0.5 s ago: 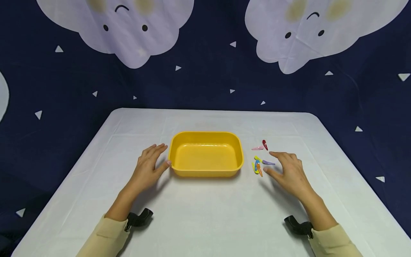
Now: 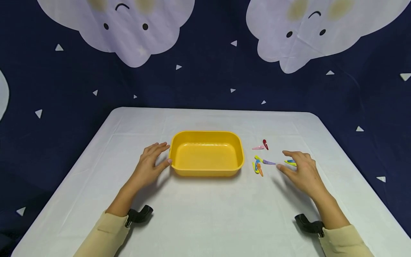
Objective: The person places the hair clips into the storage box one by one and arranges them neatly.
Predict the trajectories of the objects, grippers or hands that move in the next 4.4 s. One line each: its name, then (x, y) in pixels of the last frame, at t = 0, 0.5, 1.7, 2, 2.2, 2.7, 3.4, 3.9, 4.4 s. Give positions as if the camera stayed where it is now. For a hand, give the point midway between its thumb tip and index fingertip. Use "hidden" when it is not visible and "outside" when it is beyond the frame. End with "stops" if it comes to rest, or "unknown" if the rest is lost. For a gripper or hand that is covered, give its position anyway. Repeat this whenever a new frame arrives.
right hand: (282, 159) (293, 161) (291, 174) (291, 175) (291, 175) (291, 174) stops

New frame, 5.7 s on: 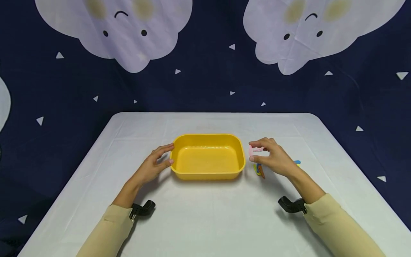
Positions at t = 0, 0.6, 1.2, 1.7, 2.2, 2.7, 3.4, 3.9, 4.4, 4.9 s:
pink hair clip: (250, 151) (218, 146) (195, 145) (186, 151) (181, 154) (181, 158) stops
right hand: (250, 152) (217, 146) (193, 146) (184, 150) (180, 154) (180, 158) (180, 161) (180, 161) (180, 153) (188, 145)

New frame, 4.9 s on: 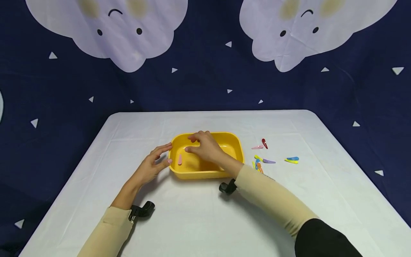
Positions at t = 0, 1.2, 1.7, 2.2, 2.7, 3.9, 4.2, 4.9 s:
blue hair clip: (257, 163) (257, 163) (257, 163) (257, 165) (261, 169) (269, 175) (270, 181) (269, 181)
right hand: (187, 144) (274, 145) (266, 162) (257, 164) (262, 170) (274, 181) (275, 188) (269, 180)

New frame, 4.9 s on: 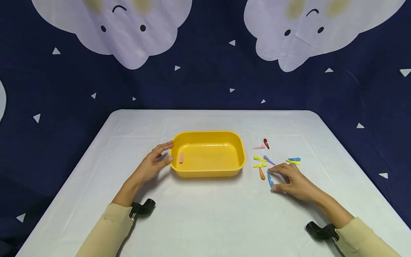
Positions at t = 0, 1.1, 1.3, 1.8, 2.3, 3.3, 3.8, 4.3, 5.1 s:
blue hair clip: (270, 181) (271, 181) (271, 181) (272, 178) (268, 166) (235, 148) (216, 142) (202, 140) (188, 142)
right hand: (270, 180) (270, 181) (270, 181) (271, 178) (268, 165) (234, 148) (215, 141) (201, 139) (187, 141)

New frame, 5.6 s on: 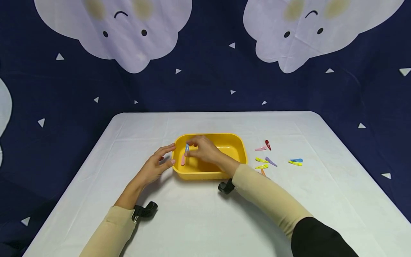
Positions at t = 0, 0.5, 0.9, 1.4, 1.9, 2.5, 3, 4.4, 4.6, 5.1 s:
blue hair clip: (187, 149) (187, 154) (187, 157) stops
right hand: (185, 148) (186, 156) (186, 158) (186, 160) (186, 160) (186, 156) (196, 146) (263, 167) (263, 170) (263, 175)

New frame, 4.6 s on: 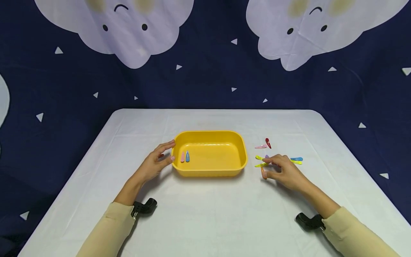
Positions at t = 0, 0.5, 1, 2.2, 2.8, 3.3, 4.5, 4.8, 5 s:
orange hair clip: (263, 173) (263, 173) (263, 172) (263, 170) (260, 161) (251, 151) (212, 139) (205, 139) (200, 139)
right hand: (263, 168) (263, 172) (262, 173) (263, 170) (260, 159) (251, 151) (211, 139) (203, 139) (199, 140)

